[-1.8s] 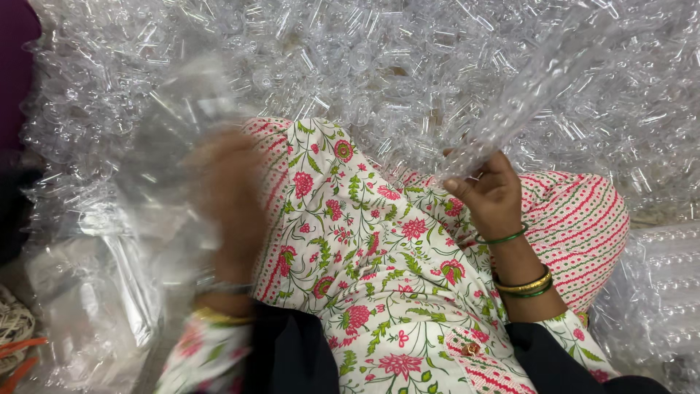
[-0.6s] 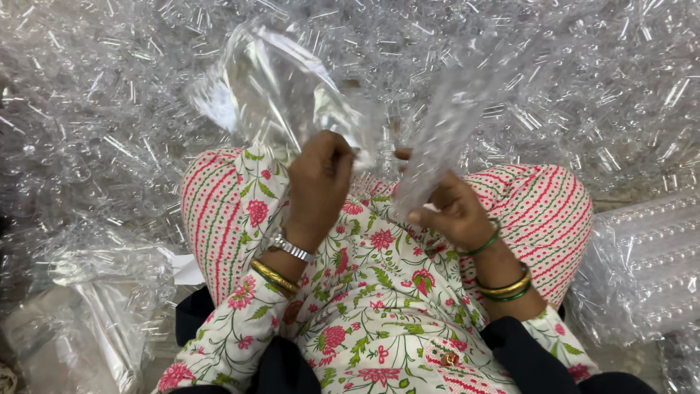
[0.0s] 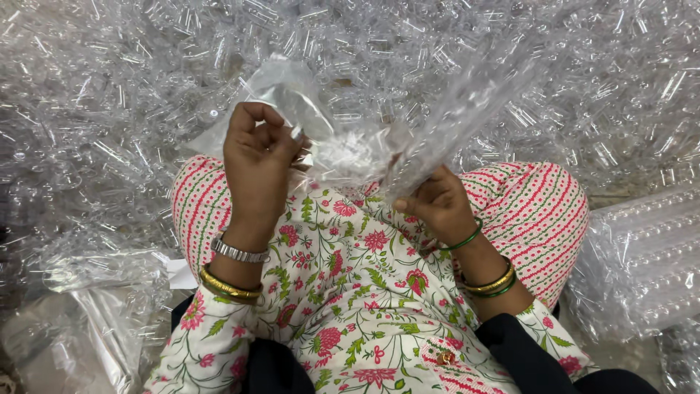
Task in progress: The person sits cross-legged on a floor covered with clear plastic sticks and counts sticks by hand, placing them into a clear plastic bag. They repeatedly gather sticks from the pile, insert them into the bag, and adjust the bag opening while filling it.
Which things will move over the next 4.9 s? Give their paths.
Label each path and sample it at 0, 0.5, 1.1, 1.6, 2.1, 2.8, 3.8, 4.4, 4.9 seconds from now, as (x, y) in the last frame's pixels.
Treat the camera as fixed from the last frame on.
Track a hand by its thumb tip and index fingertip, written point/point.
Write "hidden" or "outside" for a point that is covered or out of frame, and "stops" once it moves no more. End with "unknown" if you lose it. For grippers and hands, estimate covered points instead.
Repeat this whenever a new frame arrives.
clear plastic bag: (306, 126) (166, 107) (201, 111) (210, 123) (211, 114) (370, 121) (380, 159) (385, 157) (197, 116)
long stack of clear plastic pieces: (454, 120) (490, 105) (477, 117) (474, 113) (472, 114) (582, 109) (530, 119) (483, 125) (434, 157)
left hand: (296, 138)/(279, 126) (300, 186)/(273, 153) (280, 147)/(281, 145) (281, 145)/(277, 141) (284, 159)/(262, 139) (366, 176)/(400, 161) (364, 205)/(368, 193) (340, 196)/(355, 183) outside/(47, 15)
right hand: (397, 206)/(400, 178) (418, 185)/(430, 146) (407, 189)/(416, 158) (407, 193)/(415, 160) (409, 190)/(418, 157) (476, 206)/(478, 151) (449, 213)/(457, 164) (431, 204)/(442, 162) (406, 221)/(412, 177)

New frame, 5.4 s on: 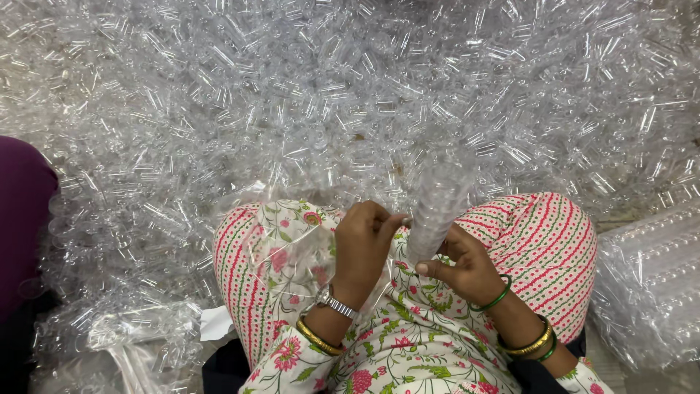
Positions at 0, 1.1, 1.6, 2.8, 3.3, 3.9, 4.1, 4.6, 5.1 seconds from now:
clear plastic bag: (306, 235) (291, 198) (322, 149) (319, 187) (384, 250) (395, 256) (399, 265) stops
long stack of clear plastic pieces: (437, 208) (436, 205) (424, 200) (380, 201) (400, 252) hidden hidden hidden hidden
left hand: (395, 216)/(386, 217) (382, 265)/(387, 252) (329, 223)/(335, 162) (422, 299)/(445, 243) (473, 393)/(513, 345) (411, 254)/(403, 247) (390, 216)/(388, 210) (385, 198)/(382, 183) (354, 169)/(378, 167)
right hand: (418, 267)/(414, 226) (420, 269)/(415, 232) (416, 257)/(416, 219) (405, 244)/(402, 208) (428, 290)/(405, 264) (424, 183)/(441, 163) (430, 203)/(446, 178) (410, 153)/(390, 143) (388, 175)/(387, 168)

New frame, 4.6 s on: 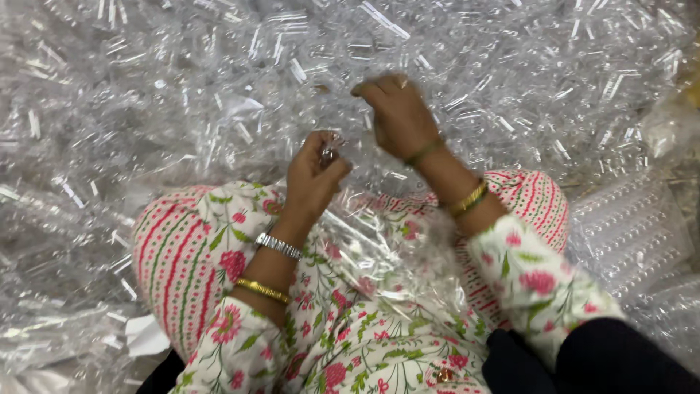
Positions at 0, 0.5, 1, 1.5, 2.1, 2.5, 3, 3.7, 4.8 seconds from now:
long stack of clear plastic pieces: (329, 151) (343, 159) (341, 162) (355, 157) (354, 147) (361, 155) (365, 135) (365, 135) (364, 129)
left hand: (347, 162)/(343, 143) (313, 128)/(338, 124) (332, 127)/(354, 136) (345, 128)/(364, 127) (346, 129)/(351, 109) (348, 133)/(359, 128) (358, 141)/(362, 128) (359, 147)/(351, 111) (357, 148)/(352, 107)
right hand: (376, 109)/(354, 96) (353, 136)/(351, 127) (414, 134)/(400, 111) (380, 124)/(371, 127) (370, 143)/(366, 132) (387, 131)/(390, 131) (386, 124)/(387, 100) (408, 98)/(392, 96) (370, 170)/(372, 137)

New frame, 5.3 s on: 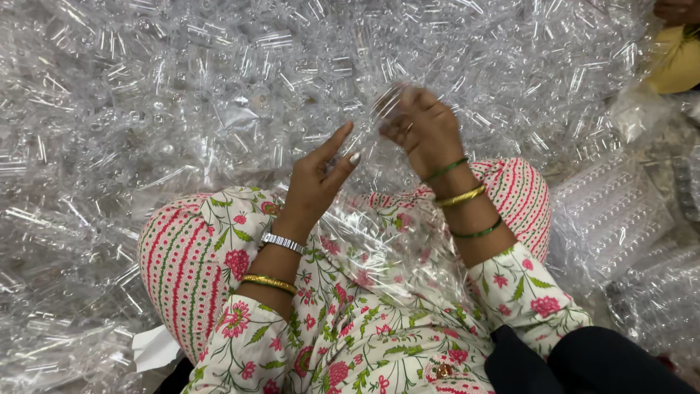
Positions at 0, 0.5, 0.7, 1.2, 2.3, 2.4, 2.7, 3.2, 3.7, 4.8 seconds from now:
long stack of clear plastic pieces: (359, 144) (301, 142) (305, 124) (365, 149) (368, 150) (370, 149) (360, 148) (348, 144) (366, 152) (366, 177)
left hand: (355, 158)/(349, 122) (274, 131)/(273, 118) (299, 134)/(282, 110) (359, 160)/(344, 117) (358, 173)/(349, 128) (361, 175)/(351, 131) (355, 176)/(343, 132) (347, 171)/(333, 128) (355, 185)/(349, 141) (341, 181)/(356, 164)
right hand: (411, 94)/(398, 89) (338, 193)/(340, 169) (338, 171)/(347, 145) (396, 109)/(390, 106) (413, 90)/(420, 74) (411, 87)/(415, 72) (385, 105)/(395, 79) (372, 150)/(373, 135) (407, 117)/(398, 88) (412, 141)/(396, 110)

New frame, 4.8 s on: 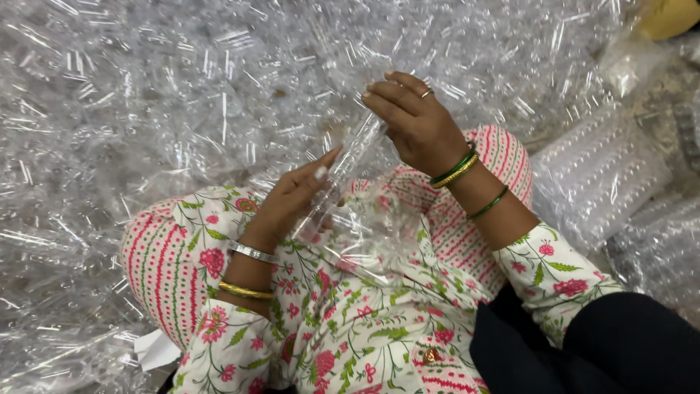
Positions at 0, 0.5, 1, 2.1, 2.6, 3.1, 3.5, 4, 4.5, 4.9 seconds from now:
clear plastic bag: (355, 230) (355, 230) (325, 208) (363, 244) (348, 227) (360, 239) stops
long stack of clear plastic pieces: (348, 164) (469, 128) (485, 205) (377, 224) hidden hidden hidden hidden hidden hidden
stack of clear plastic pieces: hidden hidden hidden hidden hidden (313, 179) (307, 172) (306, 150) (296, 141) (283, 129)
left hand: (323, 171)/(339, 152) (389, 179)/(343, 145) (375, 237)/(380, 227) (507, 340)/(589, 277) (405, 279)/(374, 278) (300, 158)/(310, 153) (274, 142)/(318, 147) (255, 124)/(286, 107) (262, 120)/(298, 121) (259, 111)/(277, 98)
right hand: (390, 123)/(366, 93) (445, 190)/(446, 157) (523, 215)/(524, 181) (440, 257)/(440, 239) (375, 164)/(375, 137) (331, 178)/(326, 157) (358, 113)/(368, 96) (307, 123)/(304, 122) (299, 107)/(305, 107) (341, 146)/(337, 132)

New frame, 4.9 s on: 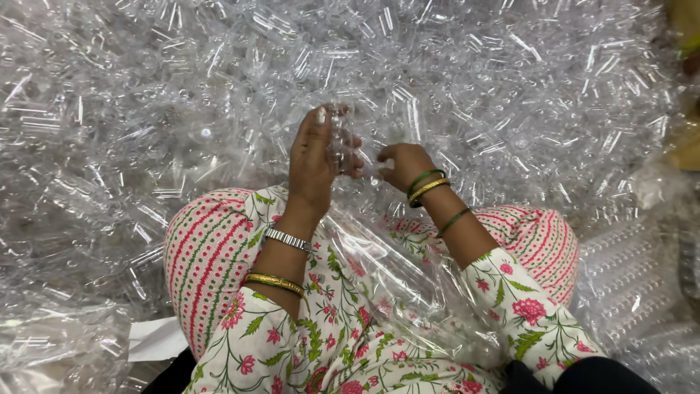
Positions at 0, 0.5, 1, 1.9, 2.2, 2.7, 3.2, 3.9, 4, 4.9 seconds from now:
stack of clear plastic pieces: (340, 142) (377, 164) (376, 163) (349, 150) (354, 154) (349, 162) (382, 162) (393, 165) (392, 166) (396, 156)
left hand: (325, 119)/(342, 110) (368, 140)/(380, 124) (376, 156)/(376, 121) (307, 126)/(348, 118) (298, 123)/(359, 119) (342, 141)/(357, 140) (379, 183)/(378, 135) (380, 182)/(387, 147) (383, 182)/(388, 144) (382, 176)/(380, 144)
right hand: (376, 171)/(375, 155) (407, 135)/(422, 115) (398, 145)/(392, 140) (407, 138)/(390, 121) (410, 138)/(420, 113) (462, 126)/(424, 114) (429, 138)/(420, 117) (470, 128)/(460, 106) (484, 131)/(474, 107) (453, 135)/(466, 98)

